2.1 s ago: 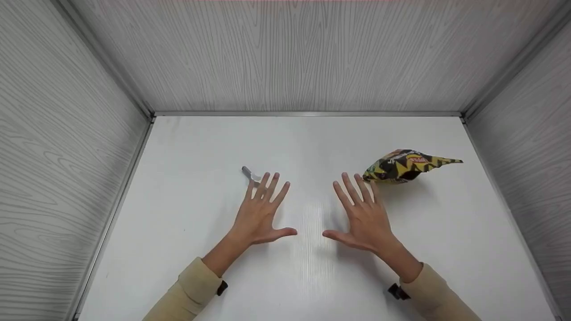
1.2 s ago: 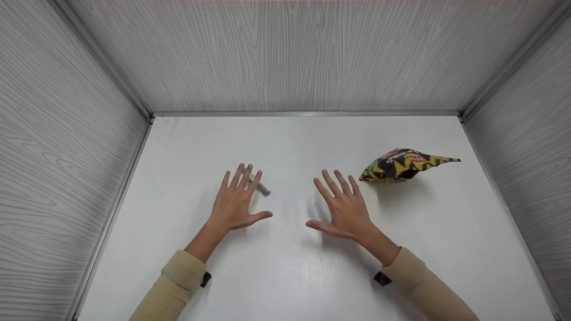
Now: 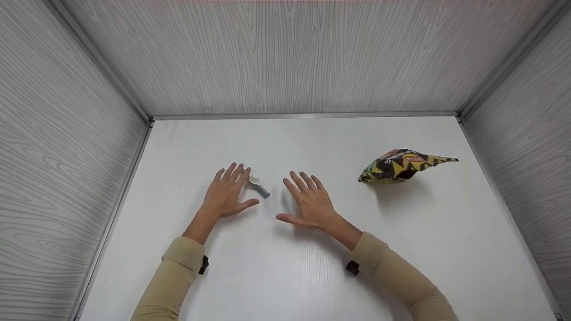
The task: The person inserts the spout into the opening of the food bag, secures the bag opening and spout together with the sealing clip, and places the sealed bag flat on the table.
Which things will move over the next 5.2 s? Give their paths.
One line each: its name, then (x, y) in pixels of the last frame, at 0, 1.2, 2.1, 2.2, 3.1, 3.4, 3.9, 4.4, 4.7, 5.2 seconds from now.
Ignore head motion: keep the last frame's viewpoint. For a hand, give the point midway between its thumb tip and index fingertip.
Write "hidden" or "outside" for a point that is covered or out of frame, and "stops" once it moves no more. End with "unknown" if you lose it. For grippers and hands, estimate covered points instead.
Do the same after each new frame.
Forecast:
gray hinged sealing clip: (255, 185) (255, 185) (258, 187) (258, 188) (259, 191) (261, 192) (263, 193) (269, 194) (271, 194) (276, 196)
white plastic spout: (254, 179) (254, 179) (257, 181) (257, 181) (259, 185) (261, 186) (262, 186) (265, 188) (266, 188) (270, 189)

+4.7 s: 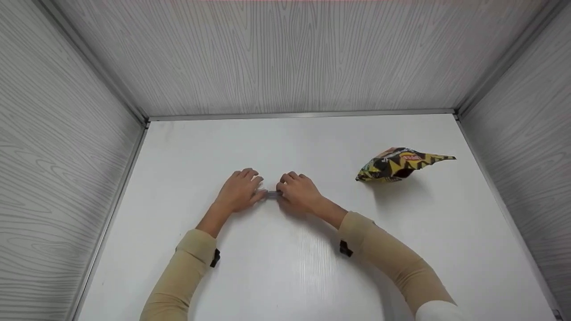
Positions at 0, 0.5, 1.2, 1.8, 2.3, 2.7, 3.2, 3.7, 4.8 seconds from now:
gray hinged sealing clip: (268, 194) (272, 197) (275, 199) (276, 201) stops
white plastic spout: (263, 188) (267, 189) (269, 192) (271, 195) (270, 196) stops
left hand: (260, 181) (263, 185) (264, 189) (266, 192) (266, 194) (266, 196) (267, 197) stops

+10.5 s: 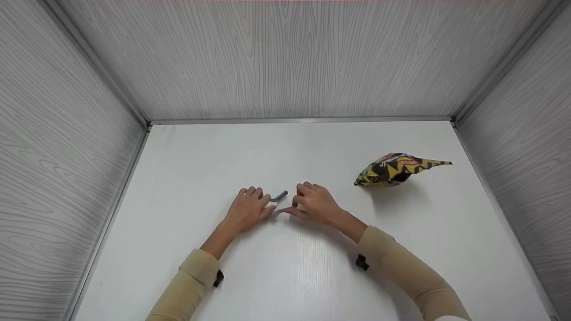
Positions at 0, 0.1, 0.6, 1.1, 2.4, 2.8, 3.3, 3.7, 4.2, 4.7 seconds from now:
right hand: (287, 204) (288, 205) (290, 210) (292, 211) (297, 211) (303, 213) (316, 212) (328, 210) (338, 210) (357, 203)

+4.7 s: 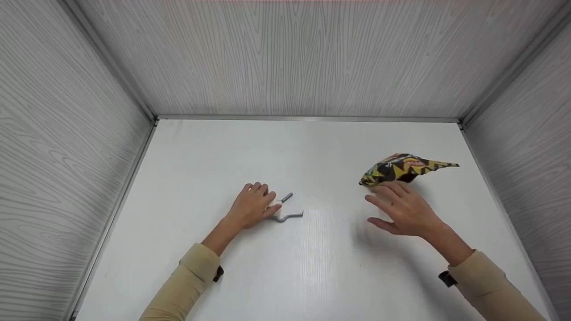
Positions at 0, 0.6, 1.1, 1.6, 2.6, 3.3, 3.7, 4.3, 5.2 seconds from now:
yellow and black food bag: (400, 169) (400, 169) (400, 169) (400, 169) (399, 169) (392, 169) (388, 169) (382, 170) (368, 172)
right hand: (362, 203) (386, 189) (406, 177) (419, 174) (423, 166) (414, 166) (408, 165) (400, 164) (383, 163)

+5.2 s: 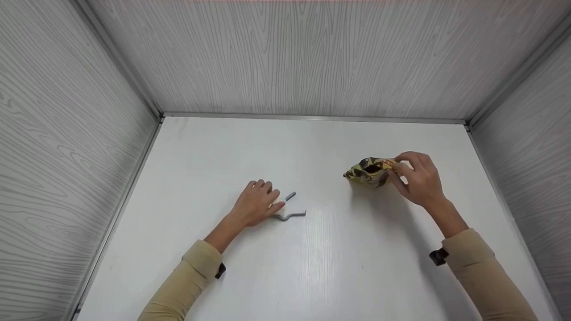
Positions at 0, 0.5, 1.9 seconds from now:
yellow and black food bag: (372, 172) (365, 174) (352, 178)
right hand: (388, 163) (382, 162) (365, 165)

